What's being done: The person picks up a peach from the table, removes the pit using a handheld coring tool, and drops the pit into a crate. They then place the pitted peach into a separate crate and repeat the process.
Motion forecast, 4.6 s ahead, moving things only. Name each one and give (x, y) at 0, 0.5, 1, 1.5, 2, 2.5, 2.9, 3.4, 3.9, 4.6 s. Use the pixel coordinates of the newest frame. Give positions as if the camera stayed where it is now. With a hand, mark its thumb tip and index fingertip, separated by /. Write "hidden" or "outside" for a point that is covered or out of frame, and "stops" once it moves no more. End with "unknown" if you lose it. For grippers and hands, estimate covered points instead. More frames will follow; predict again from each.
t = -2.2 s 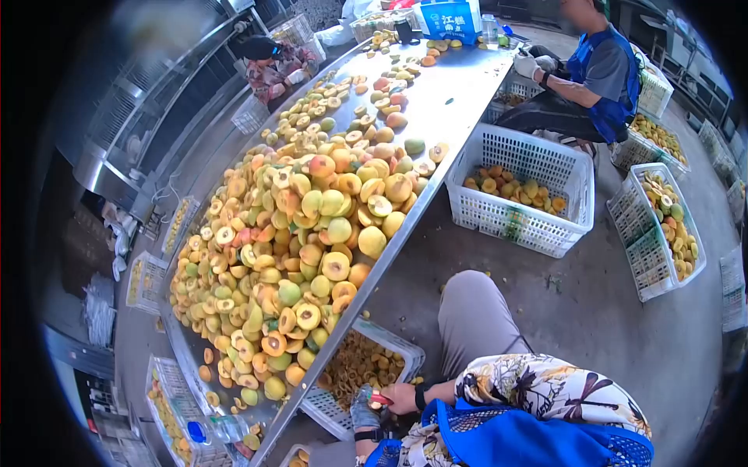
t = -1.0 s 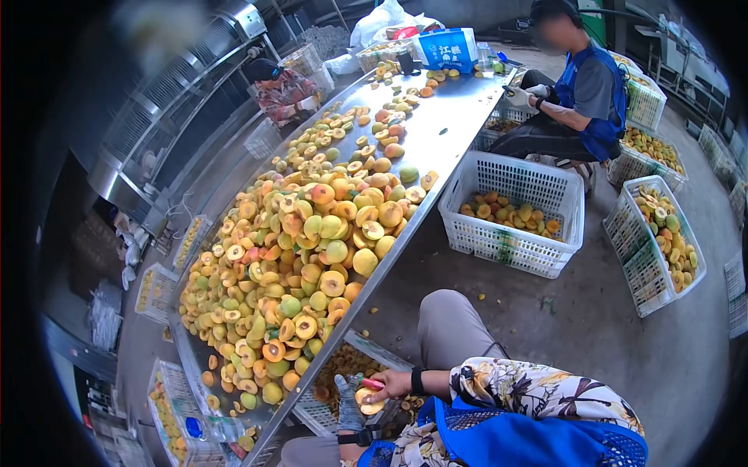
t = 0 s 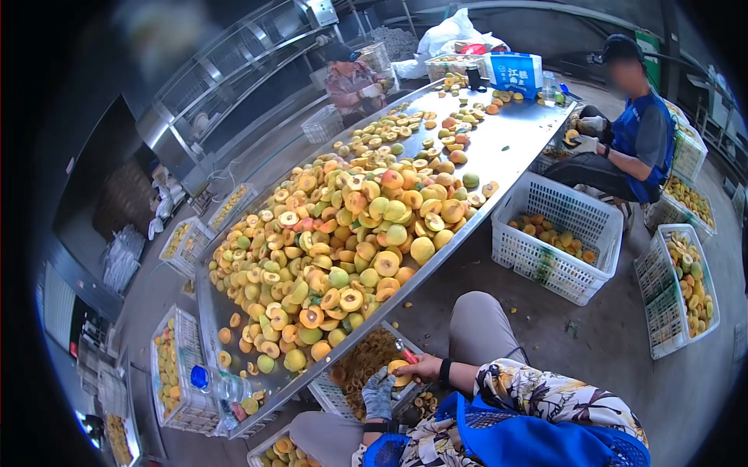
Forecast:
red-handled coring tool: (408, 356) (402, 357) (403, 346) (399, 360) (402, 360) (404, 351) (400, 359) (394, 383) (395, 370) (376, 382)
yellow-orange peach half: (399, 372) (398, 375) (389, 363) (388, 371) (392, 375) (390, 366) (388, 366) (379, 384) (361, 376) (357, 377)
left hand: (392, 378)/(386, 369) (392, 379)/(387, 371) (382, 375)/(367, 361) (384, 376)/(374, 369) (384, 377)/(380, 377) (371, 375)/(367, 368) (370, 366)/(387, 361) (365, 372)/(374, 369) (333, 368)/(356, 360) (336, 369)/(344, 362)
right hand: (396, 370)/(398, 372) (394, 369)/(395, 373) (396, 359)/(391, 355) (390, 375)/(387, 362) (390, 373)/(394, 365) (391, 364)/(392, 362) (388, 368)/(392, 367) (395, 398)/(401, 386) (394, 381)/(398, 366) (381, 391)/(382, 380)

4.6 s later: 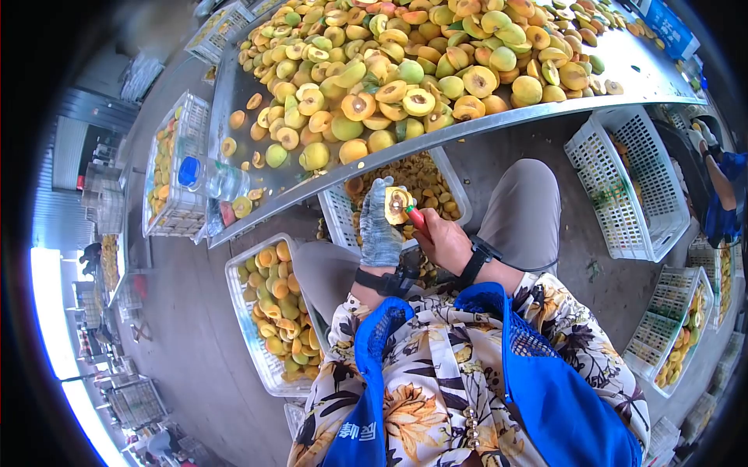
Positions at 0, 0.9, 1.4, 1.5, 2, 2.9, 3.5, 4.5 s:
red-handled coring tool: (416, 218) (409, 234) (402, 243) (399, 246) (388, 251) (397, 219) (394, 215) (376, 235)
yellow-orange peach half: (397, 204) (390, 216) (388, 221) (386, 226) (380, 226) hidden hidden hidden
yellow-green peach half: (313, 156) (313, 156) (313, 156) (313, 156) (313, 156) (313, 156) (304, 173) (363, 218)
left hand: (376, 185)/(387, 179) (383, 194)/(394, 194) (381, 199)/(388, 198) (381, 200)/(390, 203) (367, 198)/(380, 205) (261, 232)/(247, 225) (277, 162)/(306, 160) (348, 197)/(355, 191)
right hand: (418, 234)/(425, 219) (411, 254)/(411, 241) (408, 266)/(402, 259) (404, 269)/(397, 263) (393, 274)/(391, 274) (398, 234)/(404, 215) (391, 231)/(393, 205) (382, 253)/(382, 237)

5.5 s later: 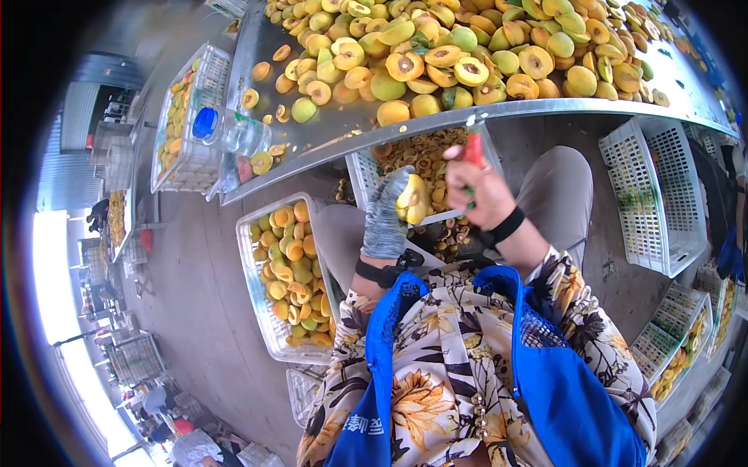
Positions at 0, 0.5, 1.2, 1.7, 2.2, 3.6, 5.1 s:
red-handled coring tool: (472, 147) (426, 196) (431, 183) (413, 218) (424, 202) (427, 203) (417, 224)
yellow-green peach half: (411, 198) (415, 220) (415, 193) (410, 191) (402, 185) (416, 179) (409, 192)
left hand: (407, 182)/(406, 169) (381, 165)/(420, 175) (398, 180)/(404, 173) (394, 182)/(400, 177) (379, 175)/(388, 165) (400, 163)/(399, 151) (393, 166)/(402, 165)
right hand: (452, 168)/(452, 156) (419, 222)/(425, 193) (427, 196)/(431, 186) (414, 229)/(416, 216) (418, 219)/(433, 210) (426, 222)/(430, 208) (416, 256)/(407, 247)

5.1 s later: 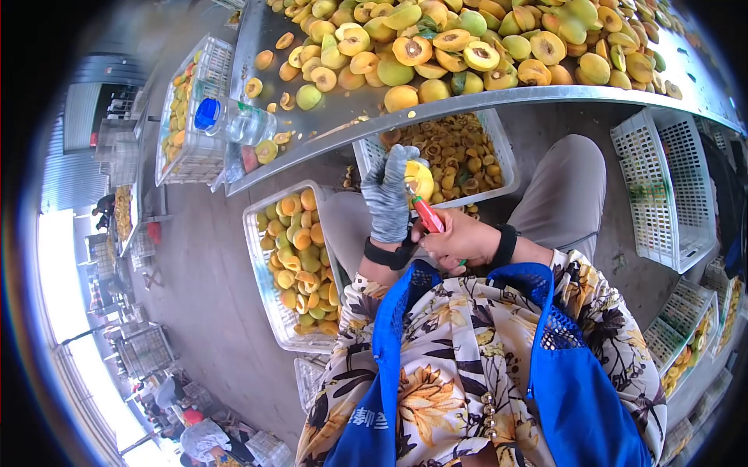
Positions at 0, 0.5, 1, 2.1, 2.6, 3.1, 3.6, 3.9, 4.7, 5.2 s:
red-handled coring tool: (427, 214) (442, 203) (432, 196) (448, 185) (474, 200) stops
yellow-green peach half: (418, 181) (424, 174) (431, 172) (440, 162) (445, 185) (441, 186) (438, 185) (439, 186) stops
left hand: (402, 153)/(411, 153) (431, 157)/(443, 158) (434, 148)/(442, 154) (429, 149)/(440, 157) (436, 163)/(449, 174) (432, 164)/(449, 174) (429, 165)/(442, 175) (431, 166)/(443, 176) (430, 165)/(448, 175) (434, 166)/(450, 178)
right hand: (425, 247)/(416, 237) (434, 215)/(433, 222) (486, 204)/(473, 189) (516, 172)/(507, 174) (478, 202)/(482, 208) (474, 204)/(476, 208) (474, 206)/(478, 211) (474, 205)/(477, 209) (468, 215)/(474, 207) (468, 215)/(473, 208)

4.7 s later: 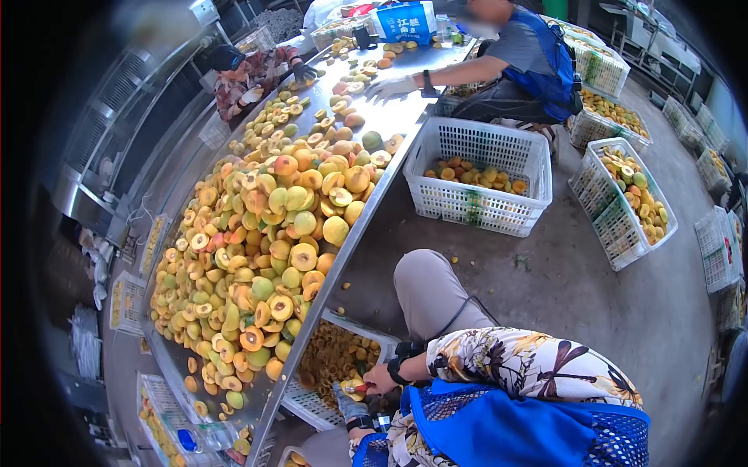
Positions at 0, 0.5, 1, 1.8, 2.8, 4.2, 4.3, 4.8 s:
red-handled coring tool: (361, 389) (363, 386) (361, 387) (361, 389) (344, 404) (324, 412) (329, 401) (346, 389)
yellow-green peach half: (352, 389) (353, 389) (348, 388) (341, 396) (323, 398) (304, 427) (305, 459) hidden
left hand: (331, 383)/(348, 377) (332, 383)/(350, 378) (334, 384)/(349, 380) (313, 394)/(331, 386) (300, 393)/(306, 388) (279, 433)/(292, 419) (288, 466)/(292, 456) (266, 430)/(251, 431)
right hand: (367, 395)/(369, 385) (368, 394)/(370, 386) (366, 393)/(371, 388) (260, 189)/(270, 182) (350, 416)/(347, 404) (335, 426)/(333, 424) (338, 414)/(338, 411) (353, 401)/(354, 389)

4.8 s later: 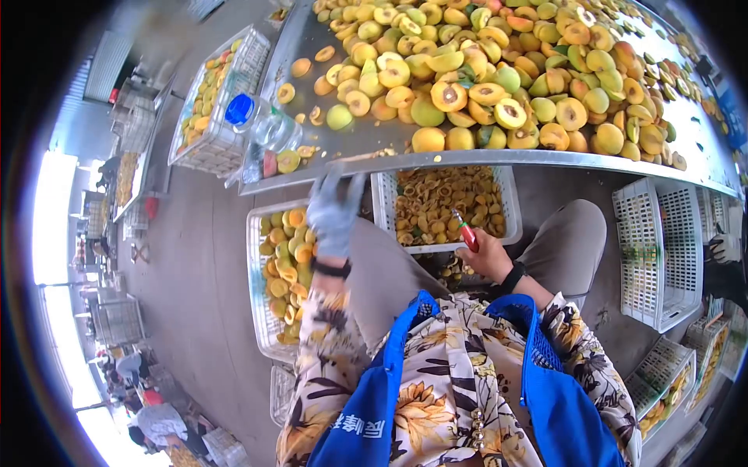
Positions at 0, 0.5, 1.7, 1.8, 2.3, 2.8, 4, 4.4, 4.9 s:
red-handled coring tool: (467, 235) (501, 210) (460, 238) (457, 240) (447, 248) (441, 250) (437, 262) (451, 248) (457, 225)
orange peach half: (449, 96) (454, 101) (448, 224) (447, 226) (437, 233) (435, 234) (433, 234) (406, 219) hidden
left hand: (360, 184)/(343, 168) (460, 107)/(443, 85) (437, 209)/(441, 201) (439, 208)/(442, 201) (434, 206)/(440, 213) (434, 207)/(437, 207) (430, 209)/(431, 209) (386, 199)/(403, 203) (316, 211)/(306, 205)
right hand: (460, 251)/(470, 242) (485, 224)/(494, 210) (462, 252)/(471, 247) (460, 254)/(469, 250) (455, 269)/(457, 257) (450, 267)/(453, 255) (436, 285)/(430, 280) (445, 269)/(436, 260) (452, 239)/(464, 226)

